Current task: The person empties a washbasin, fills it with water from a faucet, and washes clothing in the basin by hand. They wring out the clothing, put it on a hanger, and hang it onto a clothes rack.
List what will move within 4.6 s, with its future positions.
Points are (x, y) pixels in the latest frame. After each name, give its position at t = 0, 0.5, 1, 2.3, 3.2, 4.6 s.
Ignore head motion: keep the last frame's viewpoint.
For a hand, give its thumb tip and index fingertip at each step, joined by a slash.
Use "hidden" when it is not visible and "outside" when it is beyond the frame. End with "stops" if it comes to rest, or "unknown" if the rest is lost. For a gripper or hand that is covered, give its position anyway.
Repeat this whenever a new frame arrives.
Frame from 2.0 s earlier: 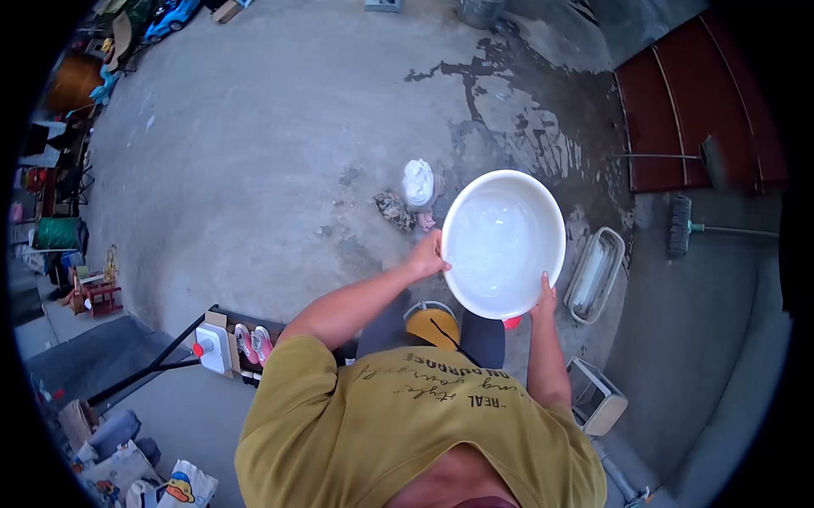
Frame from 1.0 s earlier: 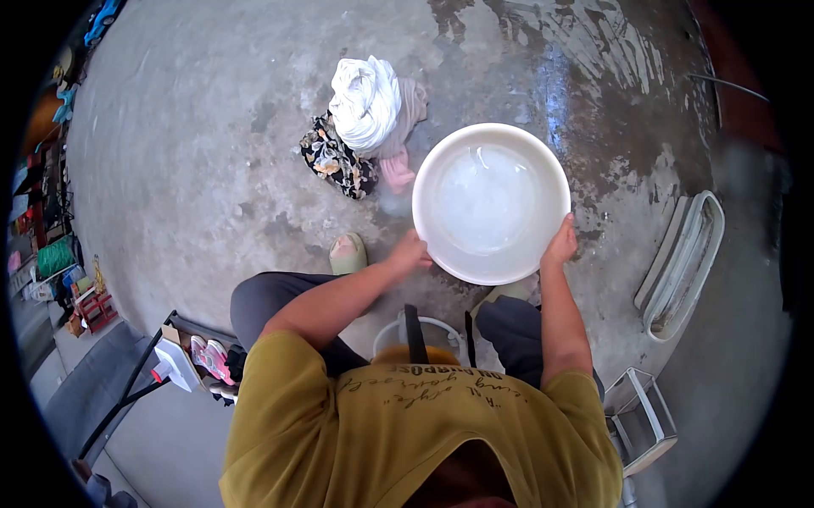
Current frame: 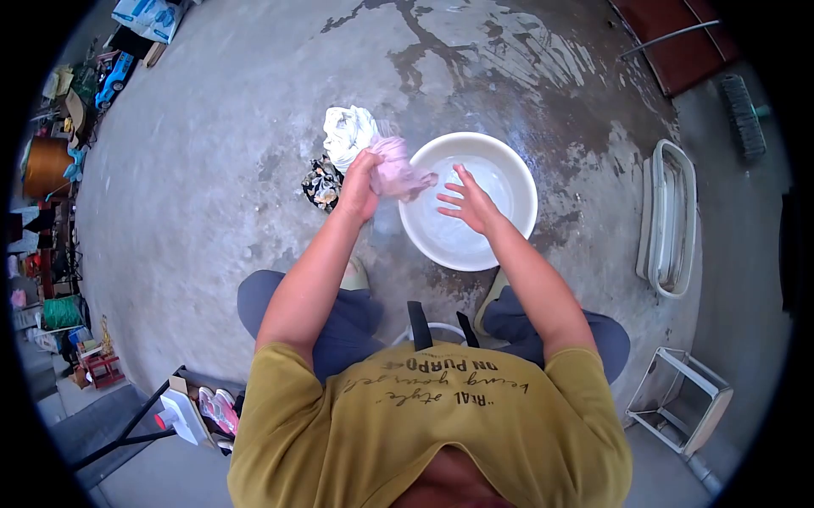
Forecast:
pink underwear: (398, 170) (449, 189) (440, 209) (464, 188) (461, 190) (472, 208)
left hand: (378, 157)/(382, 156) (430, 173)/(436, 172) (422, 198)/(421, 205) (434, 180)/(424, 177) (441, 162)/(455, 165) (429, 183)/(444, 171)
right hand: (466, 167)/(459, 170) (493, 191)/(494, 182) (456, 221)/(450, 204) (480, 195)/(487, 191) (475, 179)/(475, 174) (523, 205)/(527, 181)

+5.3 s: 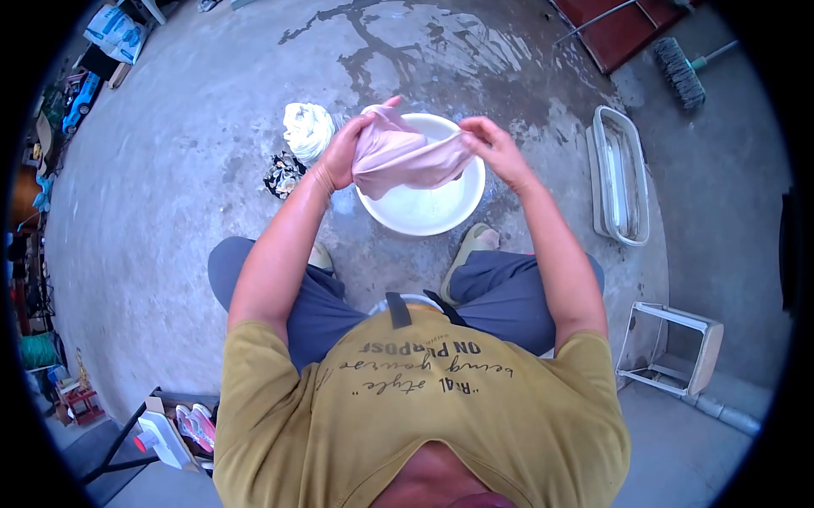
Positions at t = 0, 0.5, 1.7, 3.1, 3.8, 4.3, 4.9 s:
pink underwear: (407, 157) (430, 156) (393, 130) (430, 126) (415, 173) (408, 169) (391, 184)
left hand: (378, 115)/(402, 105) (369, 170)/(367, 154) (371, 88)/(401, 84) (354, 98)/(363, 84) (381, 203)/(379, 200) (386, 182)/(373, 189) (384, 158)/(400, 159)
right hand: (464, 136)/(462, 123) (478, 111)/(469, 113) (435, 139)/(431, 170) (501, 108)/(521, 84) (469, 203)/(463, 187) (429, 190)/(436, 160) (382, 192)/(386, 182)

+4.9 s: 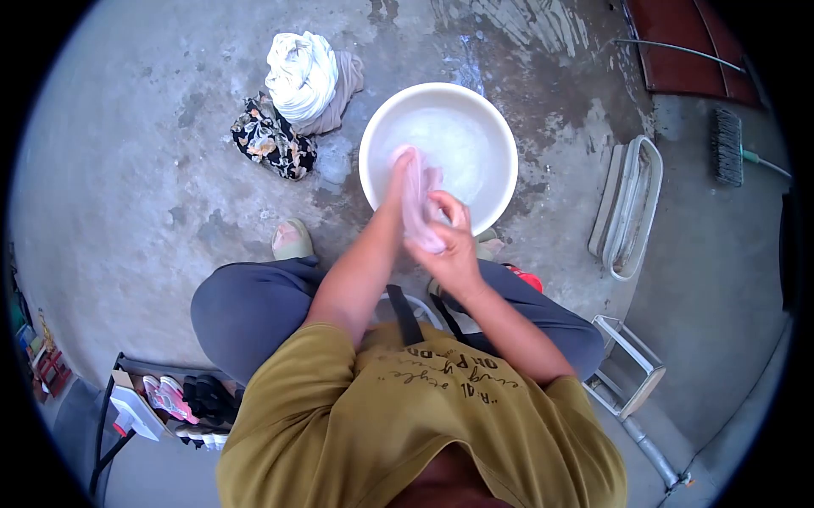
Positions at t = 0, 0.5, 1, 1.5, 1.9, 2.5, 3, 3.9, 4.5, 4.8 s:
pink underwear: (420, 203) (420, 173) (428, 153) (411, 161) (416, 164) (416, 156) (426, 166) (487, 192) (530, 210) (554, 240)
left hand: (410, 149)/(428, 151) (398, 135)/(414, 137) (397, 153)/(397, 156) (413, 155)/(422, 155) (405, 149)/(421, 153) (391, 152)/(401, 155) (409, 143)/(419, 150) (454, 150)/(479, 170) (518, 182)/(541, 195) (561, 265)/(573, 232)
right hand: (415, 232)/(422, 218) (437, 170)/(440, 158) (447, 167)/(467, 155) (401, 178)/(411, 177) (415, 174)/(423, 162) (411, 187)/(420, 179) (434, 145)/(440, 149) (531, 208)/(525, 192) (551, 214)/(560, 195) (608, 230)/(564, 164)

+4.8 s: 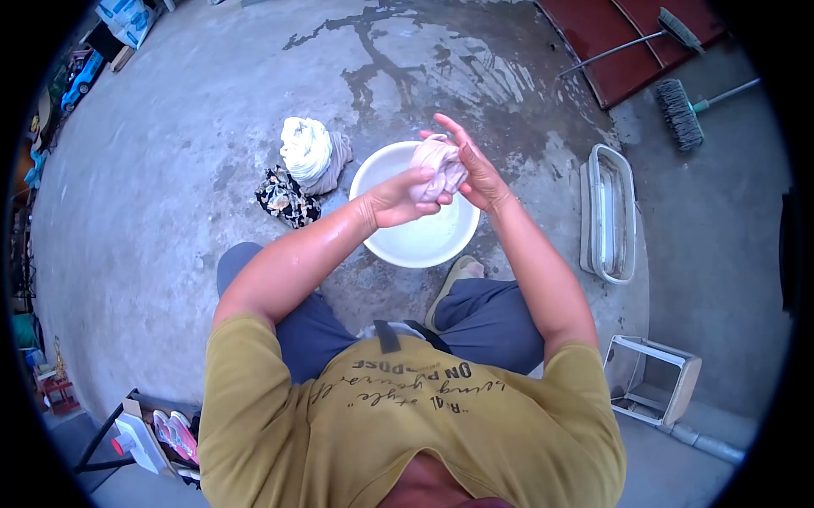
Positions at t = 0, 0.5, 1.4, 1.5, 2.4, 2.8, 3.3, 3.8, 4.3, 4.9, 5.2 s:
pink underwear: (438, 168) (413, 186) (418, 205) (419, 192) (428, 207) (413, 223) (413, 199) (421, 184) (416, 192) (392, 175) (382, 174)
left hand: (434, 169)/(456, 164) (437, 200)/(433, 193) (440, 206)/(431, 208) (438, 202)/(426, 206) (429, 196)/(465, 214) (433, 237)/(429, 237) (433, 204)/(422, 214) (425, 181)/(423, 188) (423, 208)/(412, 177) (387, 161)/(384, 159) (348, 153)/(359, 157)
right hand: (461, 141)/(437, 130) (407, 165)/(414, 157) (400, 160)/(394, 152) (405, 155)/(401, 151) (488, 136)/(449, 152) (386, 183)/(378, 185) (397, 166)/(390, 165) (419, 149)/(413, 149) (422, 170)/(423, 172) (395, 182)/(400, 175) (396, 182)/(399, 175)

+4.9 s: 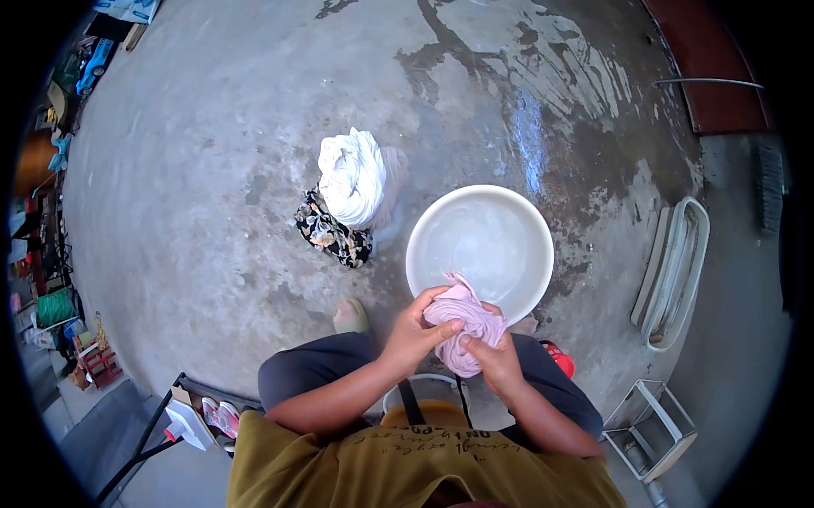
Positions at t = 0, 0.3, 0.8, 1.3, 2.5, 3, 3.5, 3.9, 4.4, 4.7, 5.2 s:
left hand: (459, 321)/(455, 294) (409, 307)/(424, 305) unknown

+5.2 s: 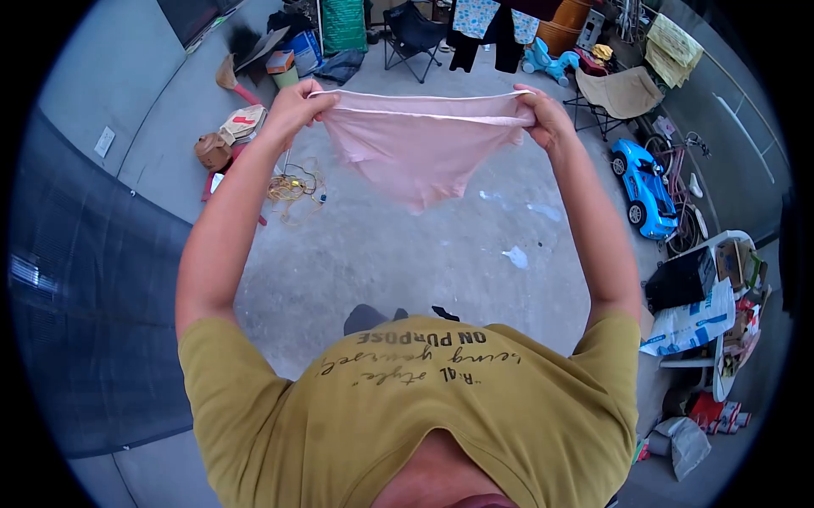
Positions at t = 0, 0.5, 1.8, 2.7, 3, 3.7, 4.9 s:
pink underwear: (422, 142) (376, 50) outside outside outside outside outside
left hand: (336, 98)/(323, 102) (318, 31)/(310, 36) outside outside outside outside outside
right hand: (517, 95)/(514, 84) (444, 32)/(444, 30) outside outside outside outside outside

